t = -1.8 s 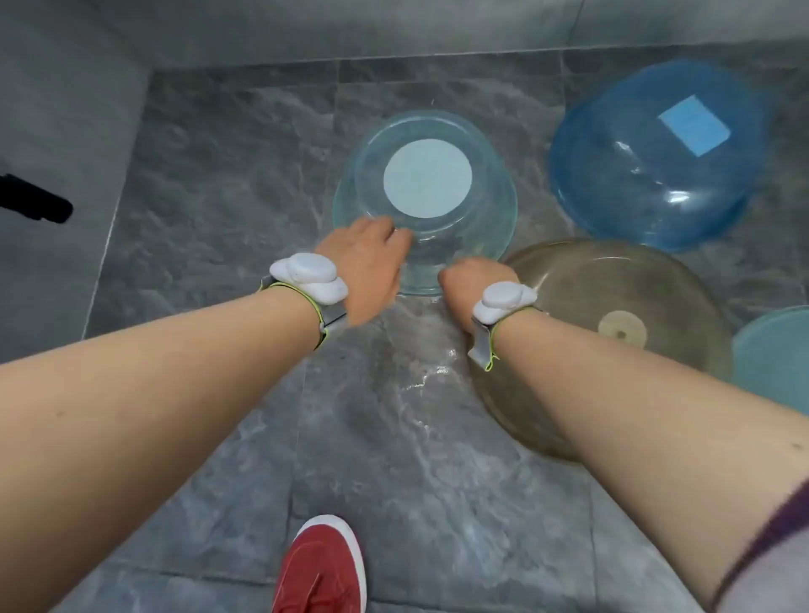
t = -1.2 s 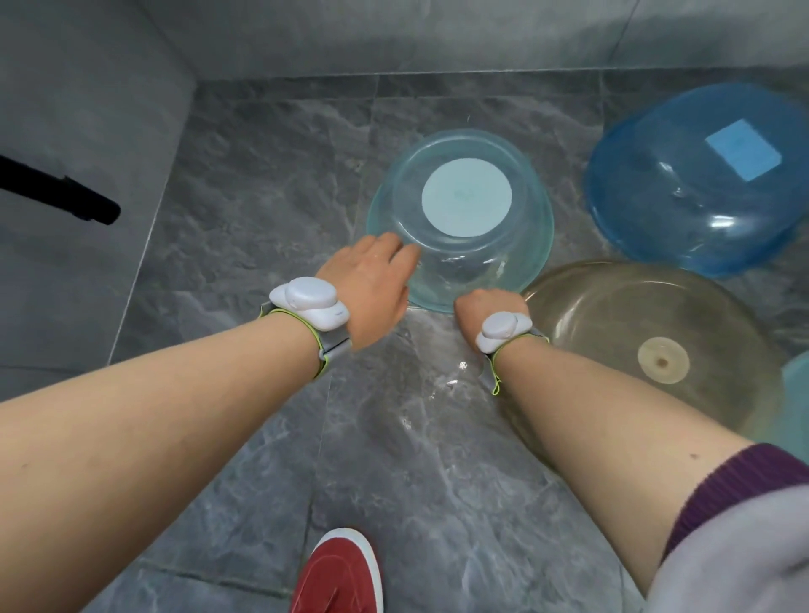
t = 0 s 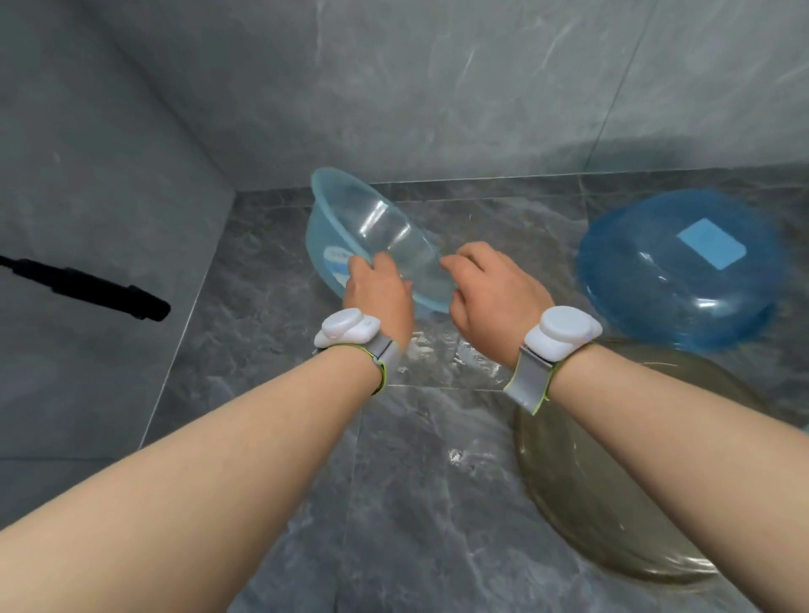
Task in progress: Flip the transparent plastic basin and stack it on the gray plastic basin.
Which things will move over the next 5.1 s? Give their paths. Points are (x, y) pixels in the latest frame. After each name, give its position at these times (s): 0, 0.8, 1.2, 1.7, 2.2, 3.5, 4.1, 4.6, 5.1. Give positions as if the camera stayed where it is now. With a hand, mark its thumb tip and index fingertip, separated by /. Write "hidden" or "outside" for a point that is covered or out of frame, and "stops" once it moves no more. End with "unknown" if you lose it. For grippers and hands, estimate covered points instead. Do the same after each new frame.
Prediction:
transparent plastic basin: (370, 240) (406, 287) (406, 287) (406, 287) (406, 287) (406, 287) (406, 287) (406, 287) (416, 248)
gray-brown plastic basin: (645, 461) (645, 461) (645, 461) (670, 471) (624, 445) (438, 146) (413, 219) (385, 230) (274, 219)
left hand: (401, 286)/(383, 272) (460, 376)/(464, 360) (593, 403)/(556, 385) (617, 410)/(558, 398) (558, 367)/(509, 368) (349, 132)/(319, 113) (335, 193)/(327, 164) (368, 237)/(361, 234) (254, 297)/(267, 279)
right hand: (461, 292)/(449, 264) (548, 361)/(544, 355) (635, 373)/(639, 350) (645, 380)/(690, 356) (642, 367)/(686, 367) (499, 224)/(517, 140) (448, 295)/(440, 242) (447, 282)/(444, 251) (438, 321)/(425, 309)

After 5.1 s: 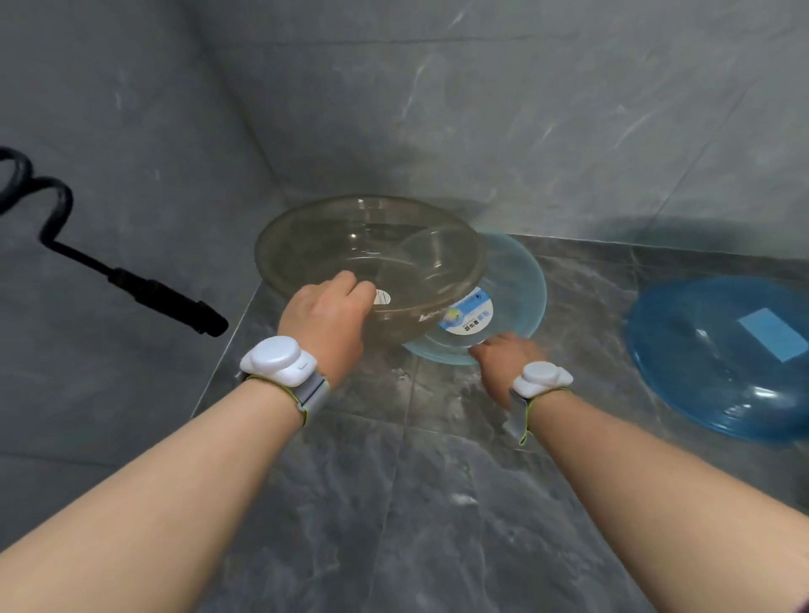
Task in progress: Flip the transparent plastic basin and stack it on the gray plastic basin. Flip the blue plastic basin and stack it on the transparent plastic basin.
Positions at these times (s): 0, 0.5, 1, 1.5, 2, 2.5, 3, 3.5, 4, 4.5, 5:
transparent plastic basin: (480, 301) (493, 319) (639, 221) (549, 249) (447, 303) (442, 329) (564, 337) (572, 337) (573, 333) (706, 438) (706, 438)
gray-brown plastic basin: (369, 265) (345, 244) (405, 270) (422, 326) (437, 339) (437, 331) (557, 339) (561, 336) (564, 333) (585, 377) (585, 377)
blue plastic basin: (731, 356) (731, 356) (731, 356) (731, 356) (731, 356) (731, 356) (731, 356) (752, 381) outside (668, 215) (600, 317)
left hand: (333, 335)/(350, 320) (327, 311)/(342, 296) (408, 334)/(422, 317) (462, 410)/(463, 384) (456, 400)/(444, 373) (466, 421)/(462, 409) (579, 431)/(584, 428) (596, 428)/(590, 413) (630, 444)/(605, 391) (610, 371)/(595, 312) (592, 402)/(587, 393)
right hand: (494, 377)/(479, 361) (537, 380)/(524, 371) (640, 287)/(631, 275) (565, 320)/(551, 310) (493, 395)/(488, 389) (594, 382)/(585, 354) (696, 406)/(695, 407) (706, 445)/(687, 436) (793, 370)/(782, 361) (651, 324)/(659, 327) (649, 389)/(657, 397)

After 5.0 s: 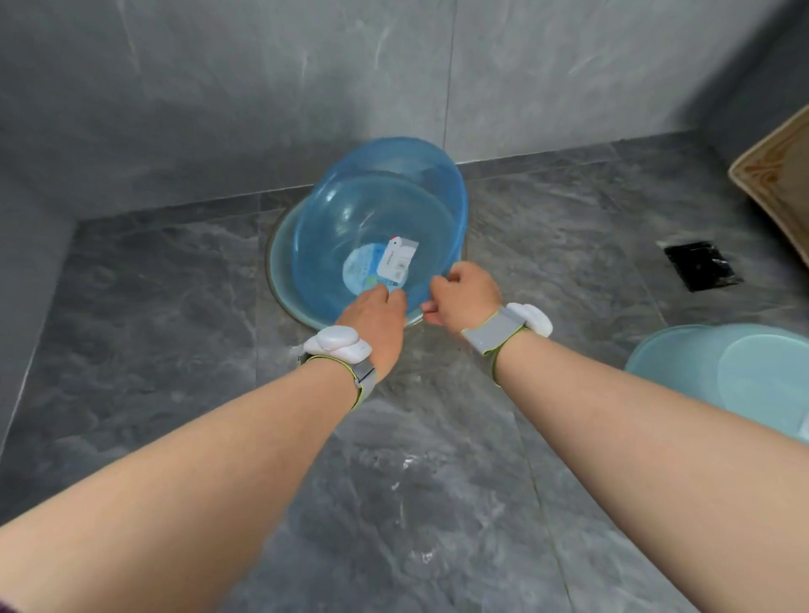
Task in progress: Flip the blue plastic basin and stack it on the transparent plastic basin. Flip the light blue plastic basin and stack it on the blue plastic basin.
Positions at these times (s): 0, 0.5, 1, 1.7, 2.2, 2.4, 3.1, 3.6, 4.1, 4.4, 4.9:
gray-brown plastic basin: (271, 263) (271, 263) (271, 263) (271, 263) (271, 263) (271, 263) (271, 263) (271, 263) (271, 263) (483, 396) (500, 363)
blue plastic basin: (380, 230) (401, 273) (507, 305) (504, 306) (501, 308) (501, 308) (501, 308) (501, 308) (501, 308) (495, 383) (549, 322)
light blue plastic basin: (733, 377) (733, 377) (733, 377) outside (759, 194) (632, 131) (540, 187) (629, 282) (548, 295) (543, 281) outside
left hand: (397, 311)/(394, 304) (426, 351)/(438, 341) (531, 391)/(542, 383) (542, 399)/(533, 387) (506, 348)/(492, 313) (485, 327)/(471, 276) (480, 323)/(473, 260) (507, 363)/(492, 356) (421, 306)/(396, 263) (418, 305)/(396, 255) (424, 215)/(430, 165)
right hand: (437, 282)/(439, 287) (511, 317)/(504, 332) (629, 408)/(625, 413) (645, 403)/(638, 400) (655, 249)/(650, 225) (611, 220)/(596, 198) (533, 293)/(539, 275) (603, 306)/(630, 265) (586, 330)/(601, 301) (577, 332)/(596, 292) (697, 250)/(705, 191)

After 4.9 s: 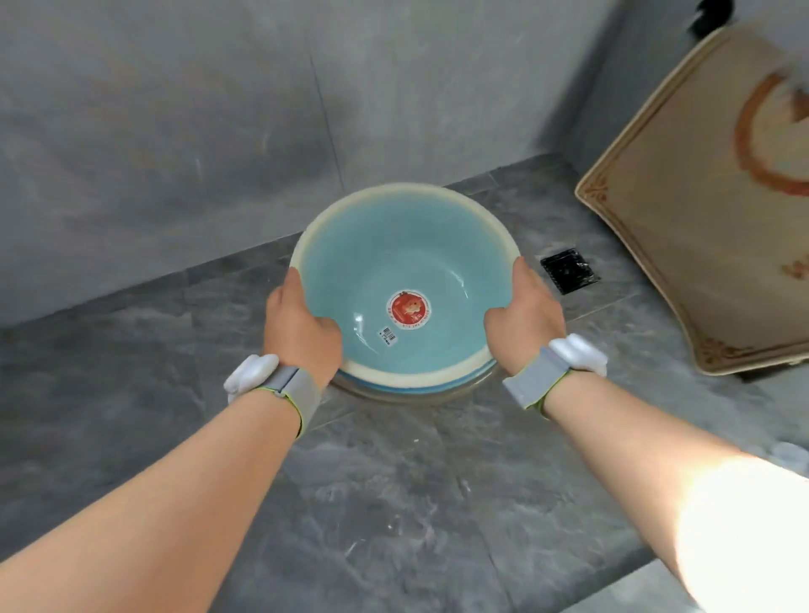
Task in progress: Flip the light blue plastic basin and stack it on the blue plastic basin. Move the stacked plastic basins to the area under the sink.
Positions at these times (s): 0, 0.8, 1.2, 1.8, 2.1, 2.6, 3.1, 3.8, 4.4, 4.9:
gray-brown plastic basin: (411, 398) hidden hidden hidden hidden hidden hidden hidden outside hidden

